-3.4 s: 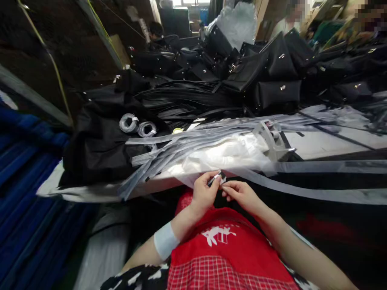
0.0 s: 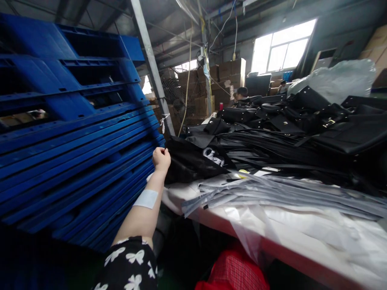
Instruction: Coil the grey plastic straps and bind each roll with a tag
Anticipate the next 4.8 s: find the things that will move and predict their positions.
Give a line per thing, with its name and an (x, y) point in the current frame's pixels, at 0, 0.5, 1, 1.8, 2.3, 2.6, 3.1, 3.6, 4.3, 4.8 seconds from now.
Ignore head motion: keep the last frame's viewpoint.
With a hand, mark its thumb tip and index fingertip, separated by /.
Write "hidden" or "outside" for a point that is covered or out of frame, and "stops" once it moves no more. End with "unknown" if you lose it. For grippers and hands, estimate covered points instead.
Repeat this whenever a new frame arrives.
grey plastic-sleeved strap: hidden hidden (270, 182) (282, 185) (269, 206) outside outside outside (277, 289) (274, 284)
left hand: (165, 149)/(166, 151) (237, 176)/(237, 171) (248, 177)/(244, 179) (250, 183)/(250, 182) (254, 221)/(244, 248) (290, 268)/(268, 273) outside (264, 285)/outside (259, 261)/(255, 272) (268, 268)/(259, 283)

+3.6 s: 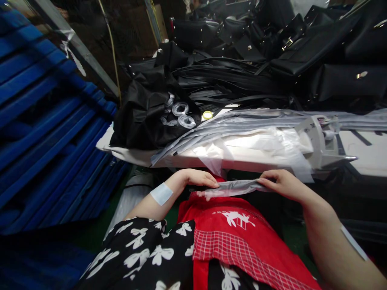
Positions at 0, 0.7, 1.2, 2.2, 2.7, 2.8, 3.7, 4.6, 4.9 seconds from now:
grey plastic-sleeved strap: (236, 188) (230, 187) (229, 185) (249, 185) (226, 183) (224, 185) (228, 177) (225, 158) (246, 173)
left hand: (222, 188)/(212, 197) (219, 176)/(216, 183) (225, 178)/(219, 188) (218, 207)/(218, 204) (225, 194)/(217, 194) (227, 195)/(223, 193) (193, 189)/(191, 196) (218, 127)/(222, 128) (242, 176)/(234, 198)
right hand: (256, 181)/(260, 188) (245, 183)/(255, 191) (240, 178)/(250, 188) (273, 177)/(270, 179) (229, 188)/(221, 172) (228, 189)/(223, 186) (262, 173)/(258, 169) (234, 185)/(234, 190) (256, 164)/(253, 151)

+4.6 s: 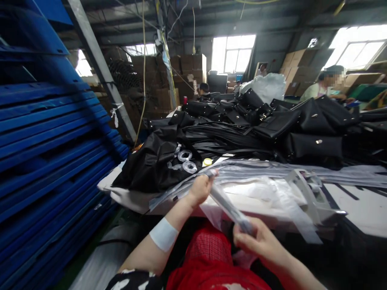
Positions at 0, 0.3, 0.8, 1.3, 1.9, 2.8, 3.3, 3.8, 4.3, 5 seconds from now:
grey plastic-sleeved strap: (227, 205) (247, 223) (256, 221) (222, 216) (244, 226) (227, 200) (233, 190) (241, 218) (243, 219) (234, 254)
left hand: (219, 177)/(222, 177) (243, 225)/(239, 254) (242, 226)/(235, 221) (221, 198)/(227, 189) (230, 202)/(254, 240) (213, 179)/(227, 208) (247, 203)/(239, 202) (241, 201)/(244, 236) (229, 196)/(246, 219) (233, 228)/(238, 234)
right hand: (237, 234)/(238, 243) (255, 214)/(251, 200) (281, 240)/(277, 253) (231, 272)/(225, 282) (238, 236)/(230, 230) (255, 212)/(251, 224) (251, 226)/(246, 239) (260, 209)/(262, 223) (246, 217)/(239, 221) (236, 251)/(238, 256)

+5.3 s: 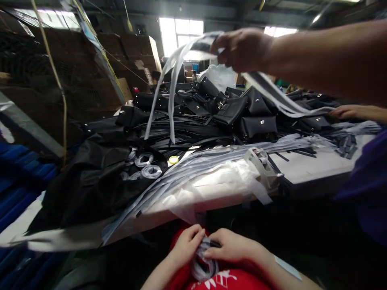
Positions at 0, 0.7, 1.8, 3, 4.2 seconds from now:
grey plastic-sleeved strap: (204, 260) (212, 262) (167, 202) (167, 201) (213, 264)
bunch of paper tags: hidden hidden hidden (213, 148) (209, 187)
left hand: (206, 230)/(204, 243) (211, 238)/(214, 243) (160, 189)/(164, 191) (162, 190)/(165, 191) (210, 231)/(214, 238)
right hand: (207, 257)/(211, 258) (212, 258)/(215, 260) (214, 154)/(214, 153) (214, 147)/(217, 147) (216, 192)/(216, 189)

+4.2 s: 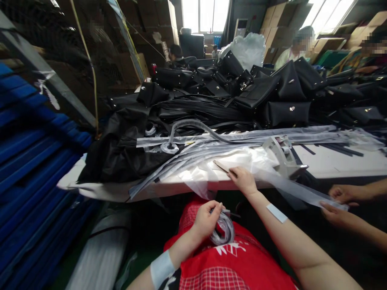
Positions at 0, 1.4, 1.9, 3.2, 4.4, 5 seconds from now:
bunch of paper tags: (222, 168) (226, 172) (225, 171) (222, 171) (232, 169) (232, 169)
right hand: (229, 174)/(229, 171) (229, 175)/(229, 176) (230, 174)/(229, 178) (230, 173)/(229, 177) (226, 212)/(223, 210) (236, 205)/(228, 208)

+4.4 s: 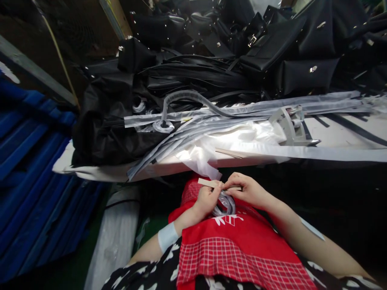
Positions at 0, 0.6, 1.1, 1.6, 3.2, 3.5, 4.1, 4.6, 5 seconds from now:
grey plastic-sleeved strap: (224, 205) (225, 203) (226, 203) (235, 188) (221, 190) (221, 191) (219, 194) (223, 201) (226, 204)
bunch of paper tags: (229, 154) (229, 154) (229, 154) (229, 154) (229, 154) (229, 154) (226, 122) (225, 105) (223, 119)
paper tag strip: (210, 184) (214, 182) (214, 183) (232, 169) (241, 146) (242, 146) (240, 155) (237, 165) (234, 177)
left hand: (221, 182)/(224, 190) (224, 181)/(226, 192) (229, 185)/(230, 190) (246, 173)/(243, 175) (221, 171)/(224, 180) (221, 172)/(222, 182) (219, 173)/(222, 185) (223, 176)/(227, 187) (231, 181)/(233, 192)
right hand: (225, 191)/(223, 189) (236, 185)/(228, 187) (232, 182)/(231, 192) (248, 158)/(247, 169) (231, 155)/(231, 153) (233, 155)/(233, 154) unknown

